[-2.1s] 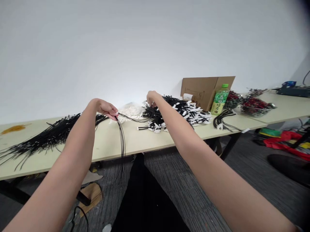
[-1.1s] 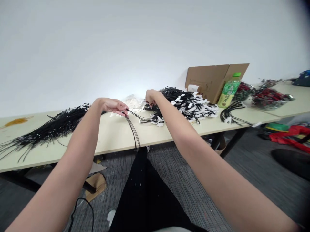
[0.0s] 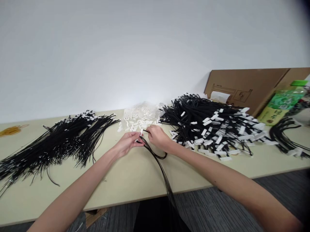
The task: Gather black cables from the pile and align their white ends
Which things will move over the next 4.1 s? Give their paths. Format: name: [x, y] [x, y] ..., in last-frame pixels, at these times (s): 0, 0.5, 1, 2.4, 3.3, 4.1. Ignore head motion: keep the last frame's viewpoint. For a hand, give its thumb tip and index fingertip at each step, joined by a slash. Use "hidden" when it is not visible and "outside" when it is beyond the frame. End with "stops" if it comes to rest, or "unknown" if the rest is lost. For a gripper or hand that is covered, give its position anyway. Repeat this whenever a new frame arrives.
bunch of black cables with white ends: [150, 149] [146, 149] [145, 148] [154, 149] [156, 152] [156, 155]
left hand: [142, 133]/[143, 136] [141, 135]/[141, 138] [141, 132]/[142, 135] [145, 138]/[148, 141] [150, 140]/[153, 145] [151, 141]/[153, 147]
right hand: [151, 134]/[148, 135] [147, 144]/[142, 144] [147, 146]/[142, 144] [174, 123]/[167, 118] [164, 142]/[162, 144] [155, 143]/[154, 147]

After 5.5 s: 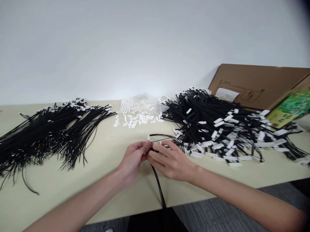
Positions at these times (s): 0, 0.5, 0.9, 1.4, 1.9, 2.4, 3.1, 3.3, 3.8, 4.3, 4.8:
bunch of black cables with white ends: [153, 167] [155, 170] [154, 171] [152, 164] [163, 159] [166, 160] [167, 161] [166, 162] [159, 158] [155, 152] [162, 154]
left hand: [155, 143]/[155, 146] [157, 144]/[157, 150] [157, 146]/[157, 152] [155, 142]/[156, 149] [154, 142]/[155, 147] [156, 143]/[159, 148] [157, 144]/[159, 150] [158, 145]/[160, 151] [155, 142]/[158, 147] [151, 140]/[154, 144] [151, 138]/[153, 143]
right hand: [154, 159]/[153, 161] [154, 160]/[154, 161] [153, 164]/[155, 163] [159, 155]/[153, 155] [223, 112]/[219, 109] [175, 146]/[172, 150] [175, 146]/[176, 155] [172, 149]/[170, 155] [165, 148]/[160, 145] [157, 160]/[154, 164] [205, 126]/[201, 131]

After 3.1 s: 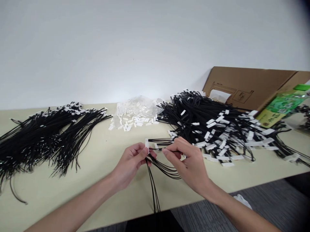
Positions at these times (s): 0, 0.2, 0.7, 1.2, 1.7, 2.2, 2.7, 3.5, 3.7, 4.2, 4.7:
bunch of black cables with white ends: [159, 164] [158, 165] [151, 161] [148, 155] [155, 157] [156, 158] [157, 160] [157, 161] [158, 163] [161, 171] [159, 170]
left hand: [150, 148]/[152, 153] [150, 148]/[153, 154] [147, 145]/[150, 150] [144, 143]/[147, 147] [143, 141]/[146, 146] [143, 141]/[146, 146] [145, 142]/[148, 148] [145, 142]/[148, 148] [146, 144]/[149, 151] [151, 148]/[152, 156] [150, 148]/[152, 155]
right hand: [166, 148]/[168, 158] [163, 152]/[162, 157] [157, 151]/[152, 148] [150, 164]/[147, 167] [194, 128]/[190, 133] [174, 146]/[169, 146] [173, 149]/[168, 150] [172, 150]/[170, 154] [172, 149]/[171, 155] [162, 154]/[159, 158] [157, 153]/[155, 158]

